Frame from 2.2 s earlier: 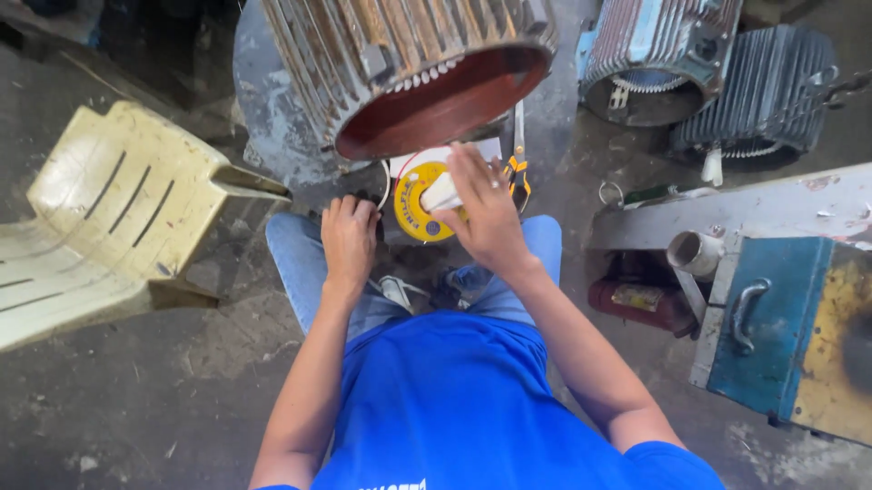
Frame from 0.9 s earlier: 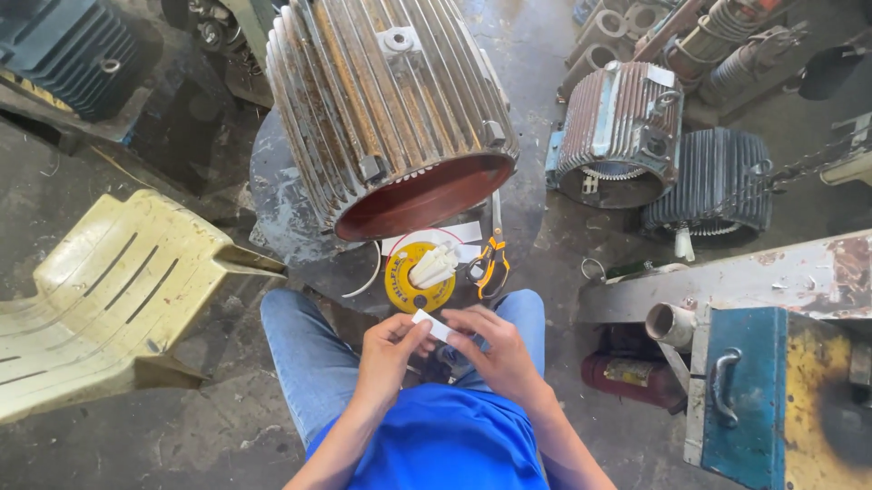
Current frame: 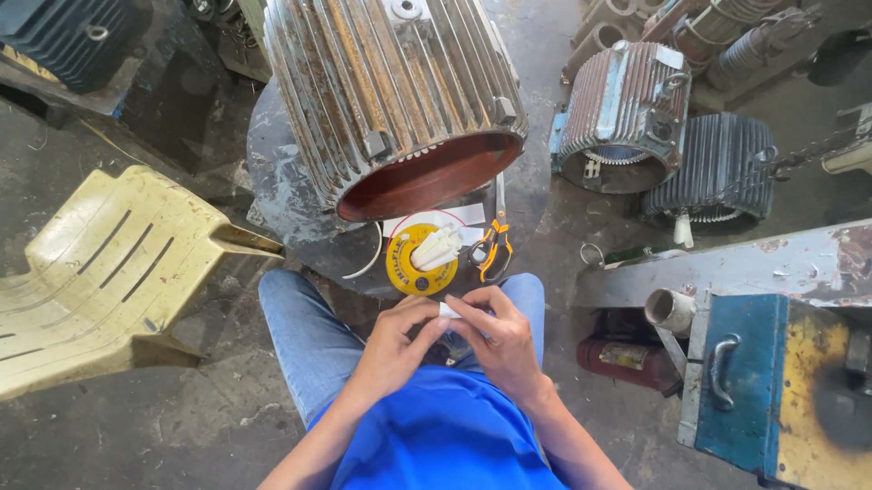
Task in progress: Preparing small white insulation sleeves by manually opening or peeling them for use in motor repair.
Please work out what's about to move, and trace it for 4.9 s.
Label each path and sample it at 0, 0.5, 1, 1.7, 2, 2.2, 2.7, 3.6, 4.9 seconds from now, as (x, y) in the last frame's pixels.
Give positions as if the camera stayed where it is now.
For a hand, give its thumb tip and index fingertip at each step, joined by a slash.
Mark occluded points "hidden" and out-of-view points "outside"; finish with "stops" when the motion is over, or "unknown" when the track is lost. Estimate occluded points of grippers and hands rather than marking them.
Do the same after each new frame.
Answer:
left hand: (448, 316)/(458, 321) (434, 312)/(439, 300) (436, 308)/(439, 301) (436, 300)/(439, 305) (439, 296)/(439, 307) (435, 300)/(432, 311) (431, 293)/(428, 302) (437, 304)/(440, 320) (441, 321)/(448, 333)
right hand: (451, 319)/(444, 300) (433, 317)/(434, 304) (442, 315)/(439, 304) (441, 309)/(440, 307) (442, 306)/(441, 303) (439, 310)/(437, 306) (454, 302)/(444, 297) (445, 312)/(442, 312) (450, 320)/(451, 325)

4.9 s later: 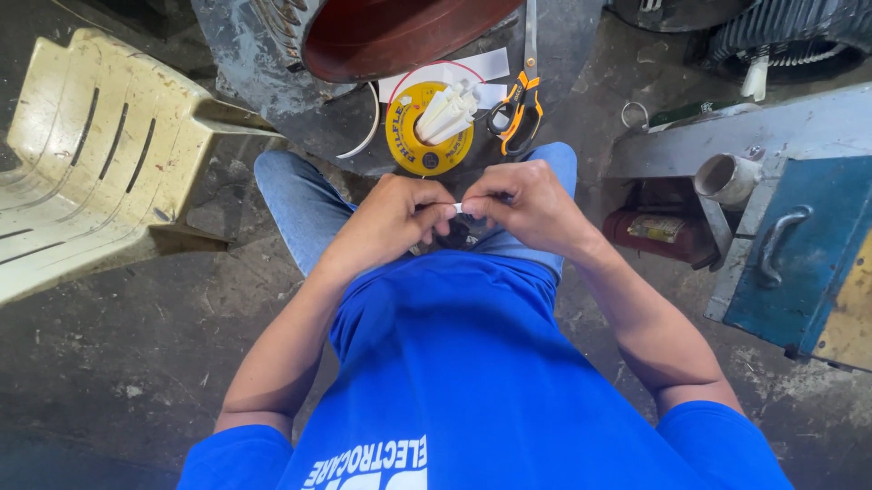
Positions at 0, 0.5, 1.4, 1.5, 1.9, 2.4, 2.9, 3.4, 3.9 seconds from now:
small white insulation paper sleeve: (458, 207) (459, 207) (463, 202) (463, 203) (476, 183) (475, 191) (481, 190) (472, 188) (465, 193)
left hand: (450, 207)/(459, 221) (449, 213)/(457, 223) (461, 211)/(471, 221) (463, 215)/(474, 214) (462, 189)/(474, 203) (471, 191)/(480, 204) (473, 189)/(479, 209) (463, 188)/(469, 204) (464, 191)/(466, 208)
right hand: (462, 205)/(463, 211) (469, 207)/(462, 205) (469, 196)/(473, 202) (470, 195)/(474, 201) (488, 170)/(478, 170) (471, 177)/(482, 185) (482, 169)/(488, 180) (475, 176)/(474, 177) (463, 175)/(472, 186)

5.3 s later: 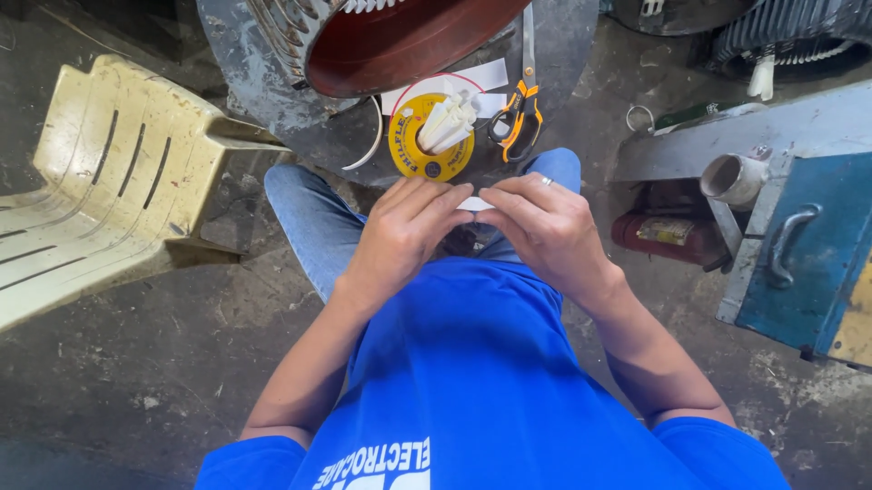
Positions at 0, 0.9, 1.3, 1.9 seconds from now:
left hand: (471, 210)/(474, 190) (453, 208)/(456, 183) (457, 206)/(463, 206) (459, 213)/(459, 194)
right hand: (482, 210)/(480, 197) (471, 200)/(471, 194) (467, 203)/(464, 209) (471, 214)/(472, 193)

